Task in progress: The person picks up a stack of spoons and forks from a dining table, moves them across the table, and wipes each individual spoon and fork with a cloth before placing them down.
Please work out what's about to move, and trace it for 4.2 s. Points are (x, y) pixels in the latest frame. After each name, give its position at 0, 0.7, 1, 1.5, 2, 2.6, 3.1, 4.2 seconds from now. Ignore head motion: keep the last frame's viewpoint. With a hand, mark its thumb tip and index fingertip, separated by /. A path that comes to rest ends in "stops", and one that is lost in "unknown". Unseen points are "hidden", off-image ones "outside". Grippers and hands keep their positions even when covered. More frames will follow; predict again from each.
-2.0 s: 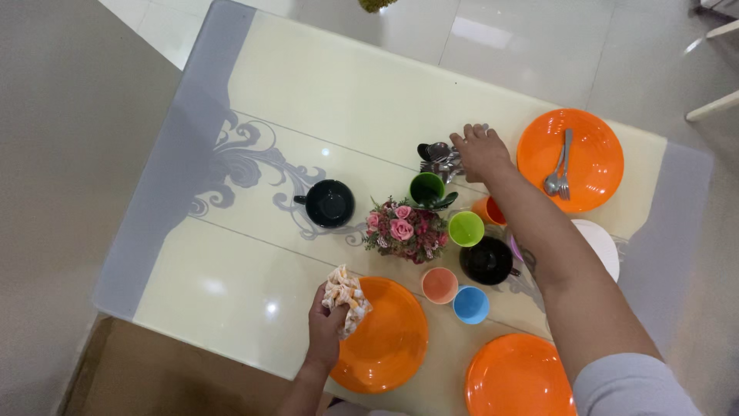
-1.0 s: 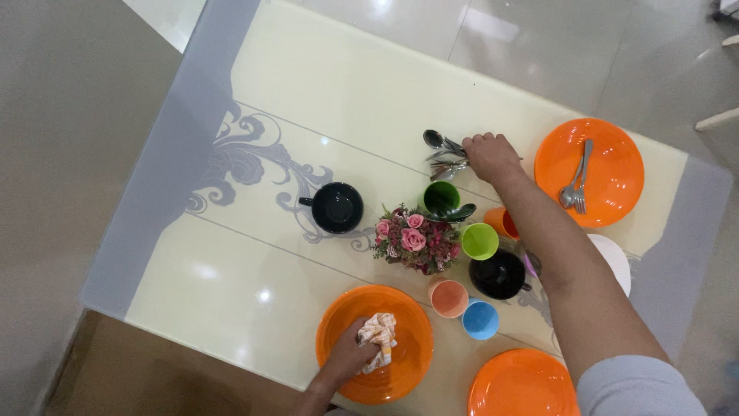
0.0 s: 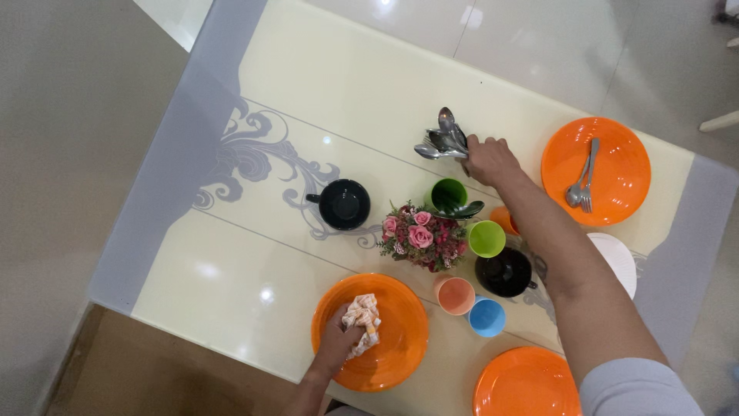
white and orange patterned cloth: (363, 321) (351, 315) (347, 312) (353, 313) (348, 305) (351, 317) (382, 373) (398, 403)
bunch of metal spoons and forks: (449, 141) (446, 146) (446, 141) (444, 136) (492, 132) (505, 319) (440, 340) (435, 323)
stack of orange plates: (369, 332) (358, 328) (354, 317) stops
left hand: (364, 326)/(366, 306) (353, 318)/(354, 299) (349, 315)/(351, 298) (355, 315)/(358, 297) (351, 307)/(353, 290) (352, 321)/(356, 302) (385, 380)/(387, 360) (396, 415)/(399, 384)
right hand: (465, 162)/(474, 153) (468, 170)/(473, 161) (464, 165)/(474, 153) (459, 159)/(470, 153) (505, 166)/(524, 158) (521, 377)/(540, 362) (456, 394)/(472, 388) (435, 379)/(454, 376)

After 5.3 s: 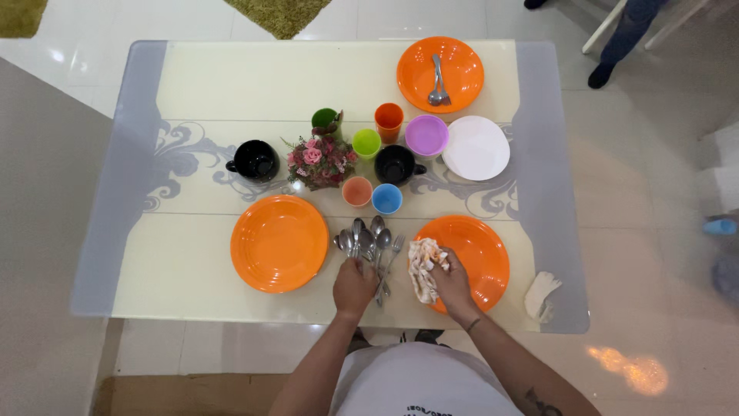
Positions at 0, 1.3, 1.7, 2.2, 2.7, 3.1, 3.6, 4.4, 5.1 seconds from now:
white and orange patterned cloth: (426, 267) (437, 239) (400, 245) (405, 263) (422, 310) (434, 344) (475, 375) (511, 318) (510, 301)
metal spoon: hidden hidden (385, 256) (391, 272) (421, 332) (434, 355) (479, 383) (510, 322) (511, 307)
left hand: (373, 266)/(360, 263) (367, 251)/(365, 249) (395, 267)/(400, 257) (401, 281)/(405, 267) (428, 329)/(423, 314) (441, 358)/(442, 351) (491, 391)/(486, 374) (518, 318)/(508, 310) (520, 302)/(509, 294)
right hand: (429, 262)/(429, 249) (442, 240)/(443, 224) (403, 261)/(400, 238) (409, 284)/(404, 256) (435, 322)/(419, 307) (449, 351)/(432, 343) (492, 381)/(473, 379) (527, 318)/(514, 318) (525, 300)/(515, 301)

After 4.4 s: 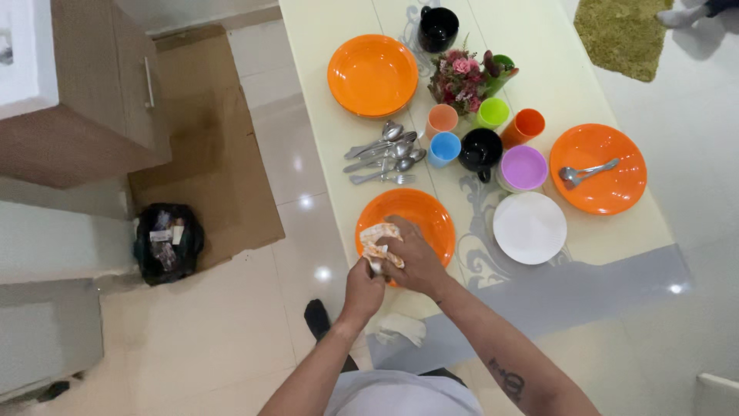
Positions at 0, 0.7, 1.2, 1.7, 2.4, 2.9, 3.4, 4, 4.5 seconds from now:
white and orange patterned cloth: (380, 244) (395, 239) (398, 229) (400, 232) (405, 226) (419, 205) (405, 228) (400, 234) (397, 236)
metal spoon: (374, 266) (389, 261) (390, 251) (396, 251) (401, 248) (400, 242) (401, 234) (393, 244) (396, 235)
left hand: (380, 272)/(385, 263) (396, 268)/(400, 259) (392, 252)/(393, 252) (395, 254)/(398, 254) (394, 260)/(397, 260) (389, 259)/(392, 261) (395, 254)/(400, 256) (387, 258)/(390, 257) (389, 259)/(394, 259)
right hand: (384, 262)/(381, 244) (400, 258)/(396, 240) (400, 245)/(399, 229) (404, 247)/(400, 230) (407, 236)/(406, 217) (425, 214)/(424, 201) (407, 229)/(402, 226) (401, 235)/(397, 230) (401, 235)/(398, 229)

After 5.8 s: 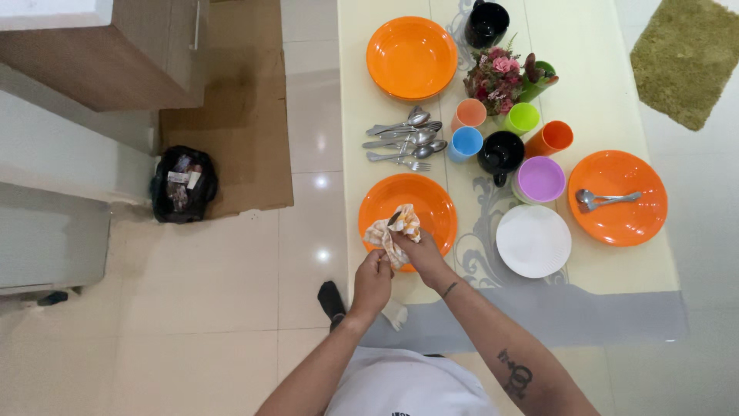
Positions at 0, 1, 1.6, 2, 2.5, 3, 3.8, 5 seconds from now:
white and orange patterned cloth: (393, 232) (382, 247) (405, 251) (430, 249) (450, 246) (455, 245) (460, 237) (398, 240)
metal spoon: (389, 231) (376, 228) (381, 239) (401, 228) (426, 228) (425, 216) (396, 211) (406, 226)
left hand: (387, 256)/(393, 256) (387, 274)/(394, 280) (383, 244)/(387, 242) (406, 233)/(413, 230) (432, 237)/(439, 242) (436, 232)/(442, 235) (400, 224)/(408, 227) (388, 249)/(392, 248)
right hand: (396, 232)/(393, 230) (383, 250)/(379, 249) (404, 256)/(396, 251) (432, 256)/(424, 250) (449, 254)/(442, 248) (450, 250)/(444, 248) (459, 243)/(456, 231) (411, 256)/(404, 235)

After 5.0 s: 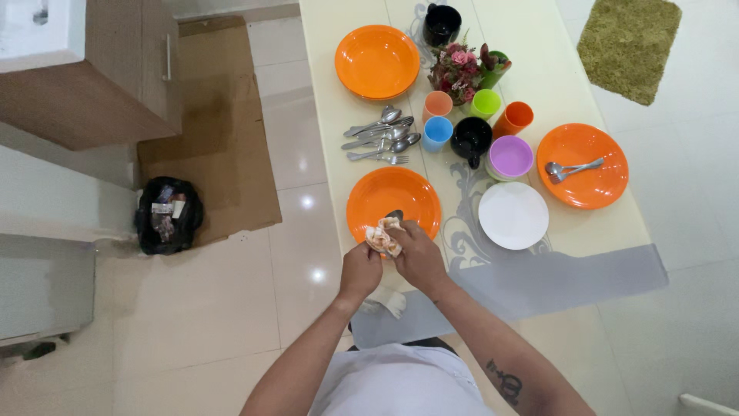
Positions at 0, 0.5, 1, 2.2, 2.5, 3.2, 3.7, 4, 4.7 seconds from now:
white and orange patterned cloth: (383, 236) (386, 216) (394, 195) (416, 207) (409, 216) (428, 262) (439, 319) (437, 328) (442, 320)
metal spoon: (390, 223) (380, 226) (374, 211) (383, 216) (394, 213) (403, 207) (414, 228) stops
left hand: (376, 247)/(380, 246) (376, 235)/(382, 236) (363, 221)/(367, 226) (366, 224)/(371, 233) (372, 221)/(377, 229) (381, 205)/(386, 209) (396, 219)/(402, 221) stops
right hand: (398, 250)/(389, 230) (399, 230)/(394, 210) (394, 210)/(403, 192) (411, 217)/(426, 210) (419, 223)/(413, 215) (434, 269)/(426, 264) (443, 327)/(442, 321) (442, 337)/(436, 332) (447, 328)/(443, 322)

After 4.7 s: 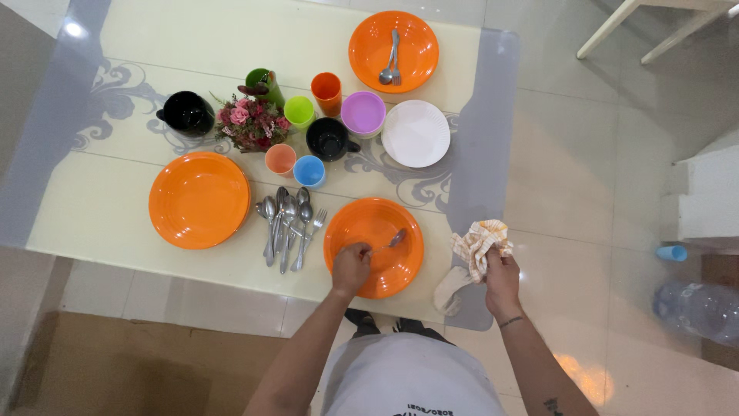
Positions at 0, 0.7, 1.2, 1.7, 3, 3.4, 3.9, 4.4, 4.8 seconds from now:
white and orange patterned cloth: (482, 245) (476, 242) (475, 242) (453, 237) (440, 238) (376, 231) (378, 226) (367, 223) (372, 218)
metal spoon: (389, 243) (385, 239) (382, 239) (368, 255) (368, 255) (368, 255) hidden hidden hidden
metal fork: (313, 231) (313, 231) (313, 231) (313, 231) (296, 223) (353, 224) (369, 245) (363, 238) (372, 244)
left hand: (370, 252)/(369, 249) (372, 253)/(367, 254) (363, 248)/(359, 243) (285, 275)/(277, 271) (298, 232)/(295, 234) (341, 247)/(343, 240) (369, 256)/(372, 252) (363, 249)/(366, 245) (360, 256)/(362, 251)
right hand: (492, 245)/(483, 244) (486, 243)/(478, 241) (485, 242)/(476, 242) (462, 229)/(449, 231) (451, 239)/(447, 233) (378, 241)/(379, 225) (383, 241)/(384, 221) (367, 236)/(372, 219) (381, 230)/(377, 212)

